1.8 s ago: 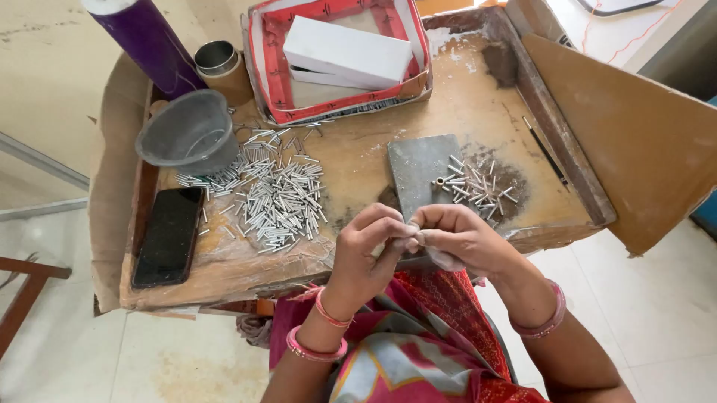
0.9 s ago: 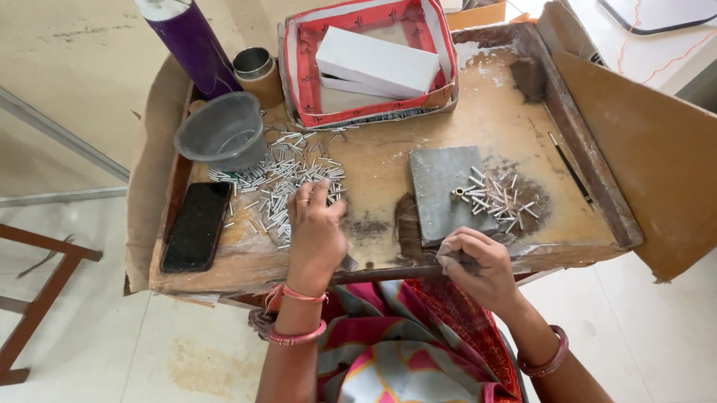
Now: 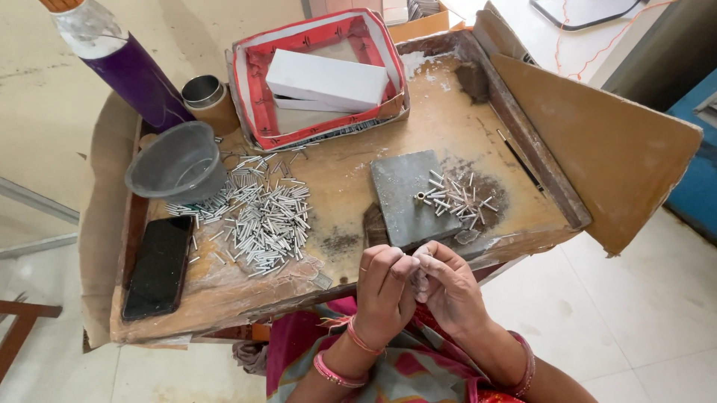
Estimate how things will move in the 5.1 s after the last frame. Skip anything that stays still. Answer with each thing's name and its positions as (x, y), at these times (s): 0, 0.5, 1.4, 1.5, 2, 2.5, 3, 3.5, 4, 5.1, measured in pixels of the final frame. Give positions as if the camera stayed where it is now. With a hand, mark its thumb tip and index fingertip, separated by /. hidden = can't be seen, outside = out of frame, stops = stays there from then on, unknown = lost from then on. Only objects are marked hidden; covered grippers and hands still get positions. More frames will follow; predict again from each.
small white tube: hidden (409, 261) (420, 268) (421, 269) (430, 273) (432, 274) (432, 279) hidden hidden hidden
left hand: (409, 269)/(412, 258) (409, 271)/(413, 267) (418, 274)/(406, 272) (418, 275)/(406, 274) (422, 274)/(418, 276) (425, 275)/(415, 274) (428, 276)/(422, 283) (421, 266)/(413, 272) (412, 259)/(368, 207) (370, 234)/(368, 228)
right hand: (428, 256)/(423, 261) (443, 273)/(435, 266) (436, 275)/(434, 269) (434, 272)/(430, 266) (439, 275)/(433, 260) (445, 276)/(445, 268) (440, 279)/(445, 273) (425, 271)/(427, 261) (464, 208)/(470, 194) (380, 235)/(377, 227)

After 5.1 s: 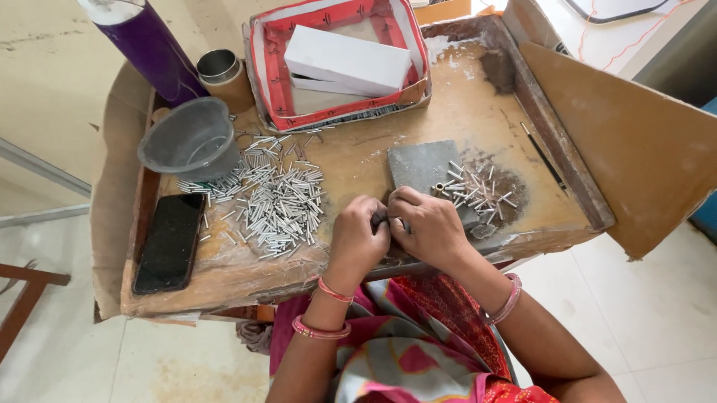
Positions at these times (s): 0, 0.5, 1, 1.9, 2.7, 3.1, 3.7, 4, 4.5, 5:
left hand: (383, 220)/(382, 214) (407, 247)/(415, 231) (408, 248)/(404, 244) (365, 218)/(372, 210) (423, 268)/(427, 256) (433, 267)/(424, 264) (432, 263)/(421, 261) (433, 262)/(422, 258) (438, 257)/(432, 261) (438, 259)/(431, 261)
right hand: (394, 222)/(391, 214) (422, 241)/(416, 242) (416, 257)/(416, 235) (419, 247)/(419, 240) (442, 268)/(429, 259) (458, 263)/(457, 254) (450, 263)/(446, 255) (453, 261)/(447, 242) (454, 261)/(453, 253) (456, 261)/(462, 251)

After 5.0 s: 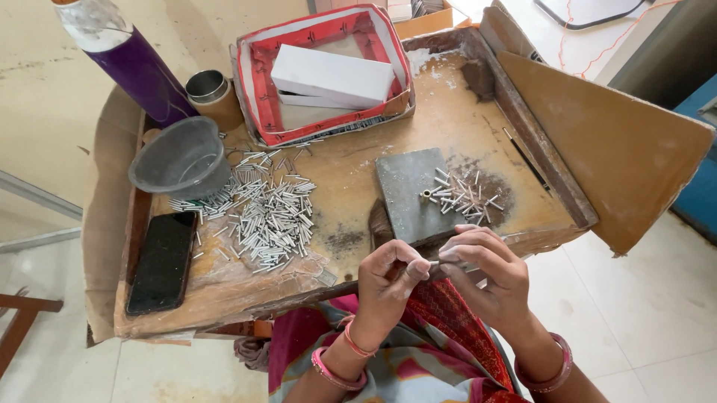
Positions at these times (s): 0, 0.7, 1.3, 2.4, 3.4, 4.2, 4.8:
thin brown slip: hidden hidden hidden hidden (407, 255) (351, 241) (385, 272)
left hand: (427, 264)/(420, 266) (428, 267)/(421, 271) (432, 279)/(419, 282) (367, 217)/(368, 210) (400, 257)/(406, 251) (345, 242)/(339, 244) (382, 270)/(378, 271)
right hand: (444, 265)/(448, 255) (436, 272)/(440, 267) (443, 287)/(447, 282) (387, 245)/(380, 233) (418, 257)/(410, 255) (393, 250)/(391, 239) (388, 283)/(390, 272)

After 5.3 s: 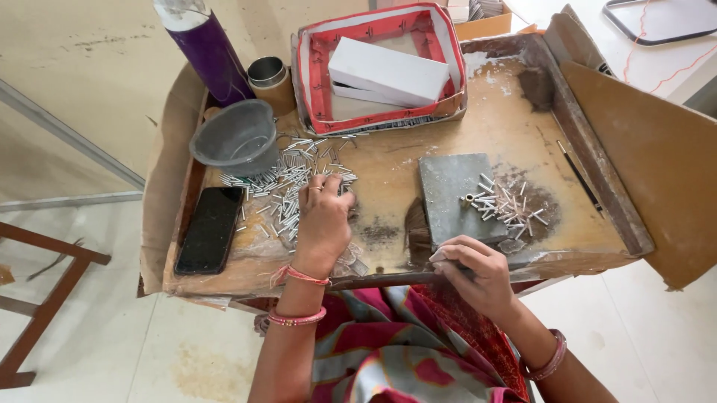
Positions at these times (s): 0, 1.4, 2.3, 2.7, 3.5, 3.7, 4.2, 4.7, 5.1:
small white tube: hidden (448, 259) (456, 266) (464, 269) (468, 272) (470, 273) (470, 275) hidden hidden
thin brown slip: (432, 262) (456, 263) hidden hidden hidden hidden hidden hidden hidden
left hand: (343, 208)/(350, 203) (443, 272)/(453, 267) (453, 273)/(442, 270) (458, 275)/(449, 270) (462, 273)/(454, 271) (462, 272)/(455, 275) (466, 277)/(455, 275) (475, 299)/(456, 295) (459, 276)/(419, 209)
right hand: (442, 262)/(441, 254) (473, 273)/(468, 265) (469, 275)/(469, 266) (484, 277)/(477, 263) (477, 275)/(488, 271) (484, 275)/(487, 268) (479, 278)/(482, 272) (481, 305)/(480, 300) (512, 216)/(523, 201)

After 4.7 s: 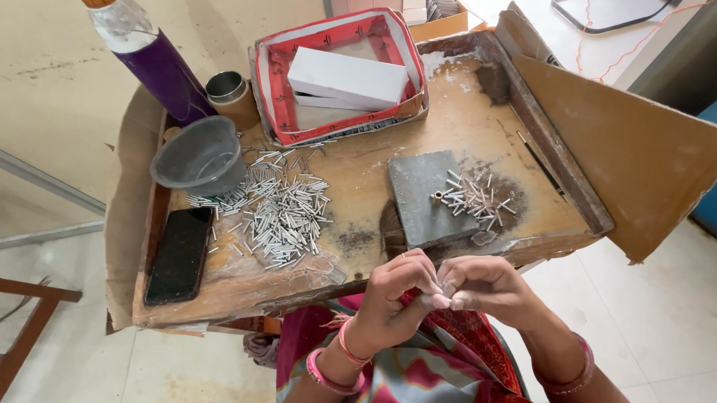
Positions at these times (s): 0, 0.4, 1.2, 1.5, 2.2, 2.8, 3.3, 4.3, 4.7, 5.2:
left hand: (447, 299)/(428, 297) (433, 277)/(389, 215) (380, 244)/(383, 234) (384, 244)/(380, 241) (410, 257)/(406, 255) (339, 226)/(339, 217) (414, 255)/(419, 247) (436, 276)/(431, 274) (444, 281)/(430, 277) (441, 275)/(429, 273)
right hand: (455, 303)/(454, 299) (477, 213)/(485, 198) (397, 244)/(395, 236) (394, 243)/(393, 232) (419, 271)/(418, 254) (426, 266)/(425, 260) (436, 254)/(431, 250) (467, 281)/(464, 274) (464, 276)/(461, 270) (454, 274)/(452, 265)

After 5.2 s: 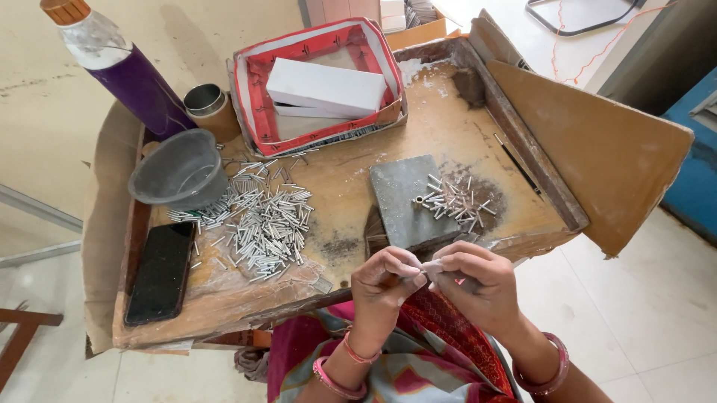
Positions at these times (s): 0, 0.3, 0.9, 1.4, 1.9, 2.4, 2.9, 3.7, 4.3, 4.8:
thin brown slip: hidden hidden hidden hidden hidden hidden hidden (375, 247) (392, 265) (350, 247)
left hand: (422, 277)/(410, 275) (424, 275)/(415, 274) (428, 279)/(418, 276) (424, 277)/(415, 280) (410, 274)/(389, 224) (361, 206)/(374, 193) (363, 216)/(371, 205) (369, 253)/(367, 244) (381, 264)/(382, 260) (344, 250)/(338, 251)
right hand: (435, 276)/(432, 266) (442, 275)/(437, 263) (445, 277)/(442, 266) (437, 279)/(437, 272) (436, 221)/(440, 214) (384, 279)/(379, 264) (379, 252)/(374, 237) (392, 246)/(386, 236) (403, 269)/(403, 257) (385, 254)/(387, 245)

